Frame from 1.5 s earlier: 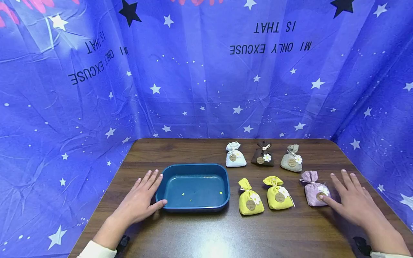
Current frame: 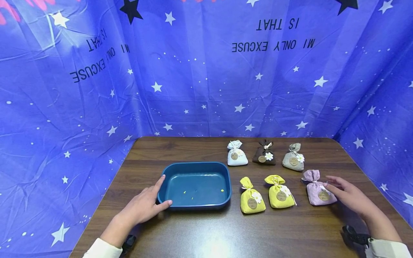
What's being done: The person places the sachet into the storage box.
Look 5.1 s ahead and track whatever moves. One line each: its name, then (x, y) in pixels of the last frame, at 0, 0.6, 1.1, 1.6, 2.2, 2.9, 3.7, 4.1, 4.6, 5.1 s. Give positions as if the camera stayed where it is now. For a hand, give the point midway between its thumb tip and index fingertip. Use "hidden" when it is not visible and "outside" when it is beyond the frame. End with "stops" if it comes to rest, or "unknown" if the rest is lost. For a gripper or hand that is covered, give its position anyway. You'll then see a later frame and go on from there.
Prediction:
pink cloth sachet: (319, 191) (319, 191) (319, 191) (319, 192) (319, 192) (319, 192) (311, 179) (298, 172) (278, 164) (256, 158)
right hand: (327, 183) (326, 185) (323, 190) (322, 192) (325, 192) (326, 191) (318, 178) (306, 171) (286, 162) (263, 157)

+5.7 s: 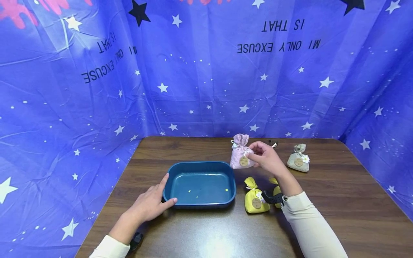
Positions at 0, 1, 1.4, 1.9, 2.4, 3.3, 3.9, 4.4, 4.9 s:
pink cloth sachet: (241, 156) (222, 153) (213, 152) (201, 153) (191, 158) (179, 173) (179, 177) stops
right hand: (248, 153) (229, 150) (219, 150) (207, 149) (197, 154) (184, 169) (183, 174) (188, 172) (205, 162)

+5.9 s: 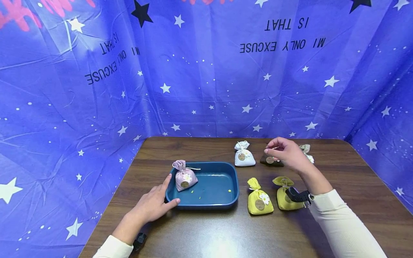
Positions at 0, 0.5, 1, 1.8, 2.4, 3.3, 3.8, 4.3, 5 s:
right hand: (267, 151) (286, 162) (296, 173) (296, 187) (293, 192) stops

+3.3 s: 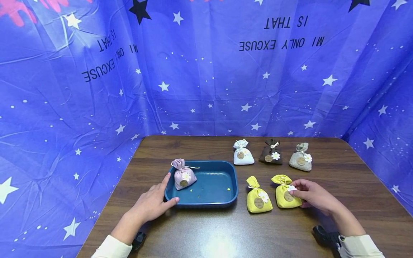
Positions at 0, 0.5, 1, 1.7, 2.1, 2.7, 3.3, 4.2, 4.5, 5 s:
yellow cloth sachet: (287, 194) (287, 194) (287, 194) (285, 193) (284, 191) (281, 187) (276, 180) (260, 169) (257, 168) (251, 166)
right hand: (291, 192) (289, 192) (289, 191) (289, 190) (288, 188) (286, 184) (282, 177) (267, 167) (263, 166) (257, 164)

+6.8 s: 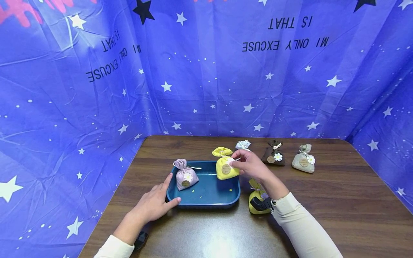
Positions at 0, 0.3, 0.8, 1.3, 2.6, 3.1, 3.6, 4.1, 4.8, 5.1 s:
yellow cloth sachet: (226, 166) (222, 167) (216, 164) (212, 165) (202, 172) (204, 175) stops
right hand: (231, 163) (226, 163) (220, 160) (216, 160) (204, 168) (206, 169) (217, 164) (231, 163) (253, 170) (259, 176)

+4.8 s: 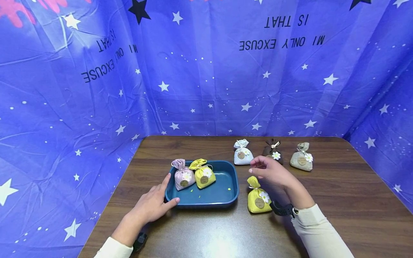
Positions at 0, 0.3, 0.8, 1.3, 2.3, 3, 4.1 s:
right hand: (251, 169) (257, 175) (266, 183) (264, 191) (260, 196) stops

